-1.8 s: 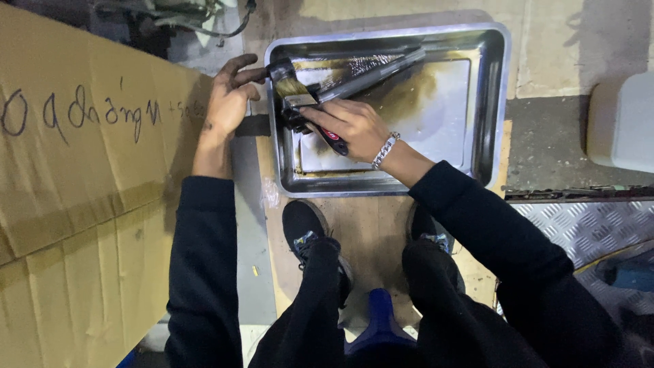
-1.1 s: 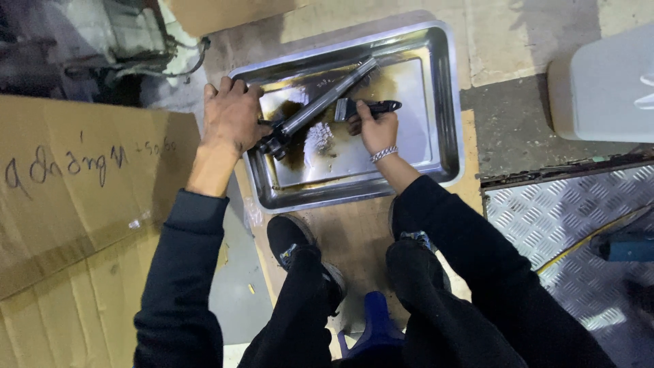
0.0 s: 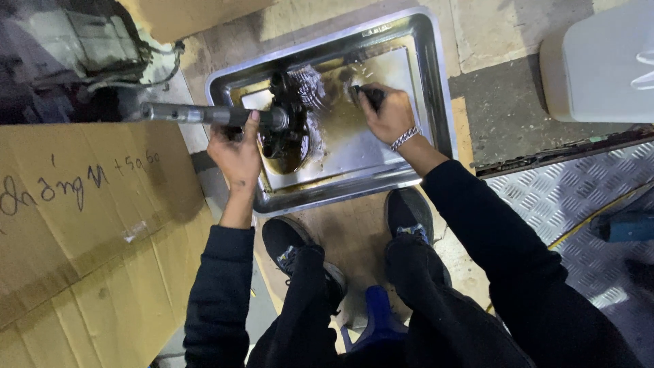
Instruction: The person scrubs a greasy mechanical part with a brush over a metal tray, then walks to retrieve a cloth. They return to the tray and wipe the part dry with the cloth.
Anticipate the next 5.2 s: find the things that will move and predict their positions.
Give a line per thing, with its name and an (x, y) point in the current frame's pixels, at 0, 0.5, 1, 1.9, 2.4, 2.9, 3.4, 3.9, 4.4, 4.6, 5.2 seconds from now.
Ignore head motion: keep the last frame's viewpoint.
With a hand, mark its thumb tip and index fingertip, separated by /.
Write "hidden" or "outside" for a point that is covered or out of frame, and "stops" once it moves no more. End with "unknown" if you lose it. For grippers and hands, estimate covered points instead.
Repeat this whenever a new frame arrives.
metal steering stem with fork yoke: (245, 118) (239, 128) (244, 130) (250, 129) (260, 126) (280, 120) (296, 119) (311, 111) (278, 119) (280, 119) (266, 112)
paintbrush with dark handle: (368, 96) (321, 111) (314, 115) (358, 125) (338, 110) (371, 104) (335, 102) (369, 97) (380, 115) (360, 125) (320, 124)
left hand: (256, 108)/(240, 111) (222, 121)/(224, 130) (231, 127)/(222, 129) (249, 141)/(232, 151) (247, 130)/(234, 119) (285, 124)/(265, 121) (309, 121)/(287, 115) (325, 124)/(315, 101) (267, 103)/(241, 113) (269, 108)/(242, 117) (259, 109)/(239, 99)
right hand: (362, 85)/(369, 93) (313, 111)/(309, 110) (309, 115)/(307, 114) (348, 122)/(349, 124) (331, 108)/(332, 111) (361, 102)/(362, 106) (326, 104)/(324, 100) (361, 97)/(362, 94) (374, 109)/(371, 108) (356, 123)/(354, 122) (315, 124)/(311, 122)

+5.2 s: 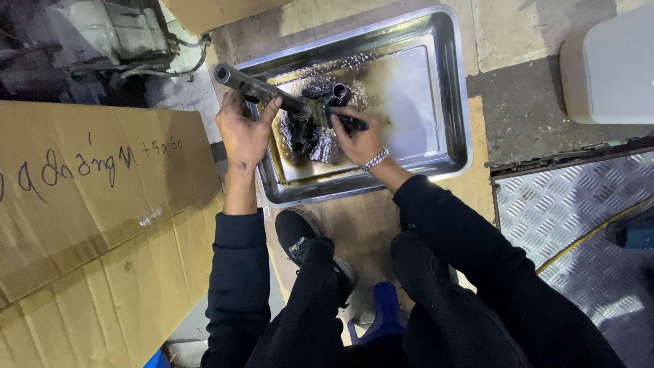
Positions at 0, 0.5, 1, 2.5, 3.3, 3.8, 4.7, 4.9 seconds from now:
paintbrush with dark handle: (337, 119) (332, 123) (351, 110) (403, 100) stops
left hand: (281, 99)/(262, 89) (281, 100)/(262, 94) (284, 101)/(264, 92) (216, 111)/(210, 125) (392, 121)/(386, 124) (431, 115)/(428, 91) (430, 254)/(389, 140) unknown
right hand: (334, 117)/(329, 115) (322, 122)/(319, 120) (339, 108)/(338, 102) (394, 111)/(389, 124) (437, 176)/(440, 178) (435, 170)/(428, 172) unknown

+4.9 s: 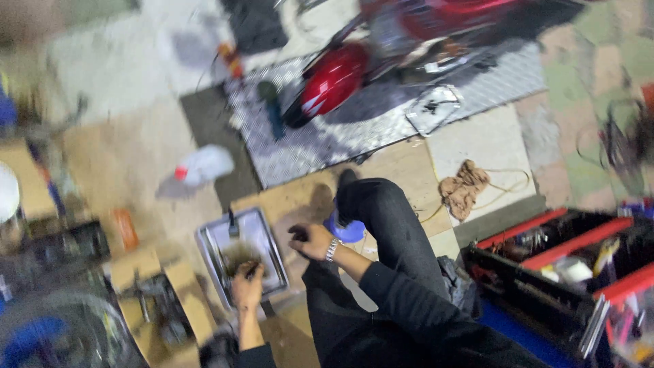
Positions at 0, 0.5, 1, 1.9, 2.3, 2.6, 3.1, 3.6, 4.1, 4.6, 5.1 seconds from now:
left hand: (261, 265)/(257, 264) (465, 159)/(460, 151) outside outside outside outside outside outside outside outside outside
right hand: (290, 244)/(289, 232) (478, 173)/(475, 167) outside outside outside outside outside outside outside outside outside

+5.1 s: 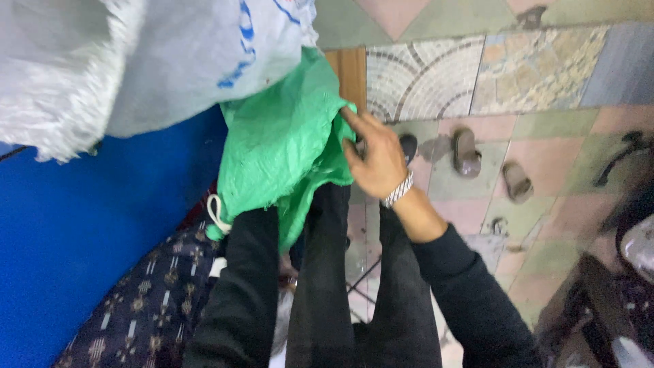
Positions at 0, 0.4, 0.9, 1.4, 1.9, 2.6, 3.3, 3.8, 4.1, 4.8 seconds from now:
purple and white checkered cloth: hidden (318, 254) outside outside outside outside outside outside outside outside
left hand: (303, 161)/(302, 157) (263, 303)/(264, 263) outside outside outside outside outside outside outside outside
right hand: (347, 143)/(341, 111) (363, 261)/(348, 199) outside outside outside outside outside outside stops

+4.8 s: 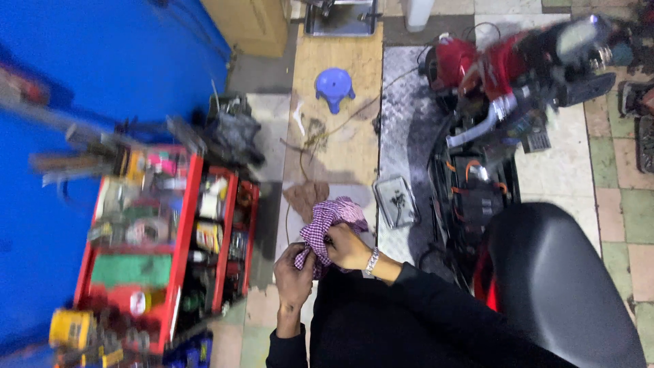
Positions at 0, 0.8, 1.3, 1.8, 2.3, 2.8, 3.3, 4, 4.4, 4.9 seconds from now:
purple and white checkered cloth: (329, 227) outside outside outside outside (305, 43) (302, 58) stops
left hand: (312, 251)/(311, 248) outside outside outside outside (285, 60)/(272, 56) (301, 60)/(290, 60) (310, 57)/(309, 57) (311, 58)/(308, 58) (314, 67)/(304, 61)
right hand: (332, 245)/(329, 247) outside outside outside outside (320, 48)/(322, 41) (304, 67)/(303, 58) (316, 72)/(317, 68) (317, 68)/(317, 67) (323, 59)/(323, 62)

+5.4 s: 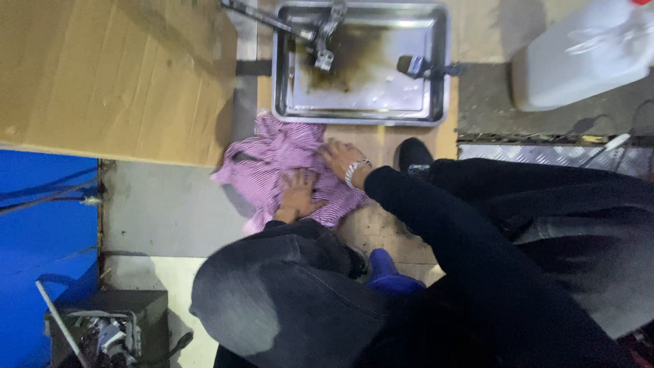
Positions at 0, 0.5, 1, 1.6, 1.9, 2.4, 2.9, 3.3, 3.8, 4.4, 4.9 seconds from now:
metal steering stem with fork yoke: (298, 31) (298, 31) (298, 31) (303, 28) (318, 16) (319, 21) (314, 112) (290, 148) (265, 156) (265, 156) (275, 152)
purple and white checkered cloth: (286, 172) (299, 174) (313, 178) (313, 178) (313, 178) (313, 178) (309, 182) (302, 181) (294, 175) (294, 172) (306, 178)
left hand: (329, 203)/(317, 172) (306, 198)/(281, 159) (254, 136)/(246, 139) (239, 1)/(239, 12) outside outside (279, 72)/(266, 77) (272, 159)/(261, 155) (243, 169)/(232, 164) (245, 170)/(233, 165) (254, 163)/(242, 157)
right hand: (331, 161)/(321, 149) (322, 198)/(313, 161) (372, 114)/(374, 107) (318, 68)/(341, 83) (336, 79)/(342, 87) (322, 95)/(330, 106) (347, 169)/(346, 158) (347, 173)/(345, 167) (305, 186)/(301, 169) (301, 159)/(291, 155) (336, 182)/(330, 166)

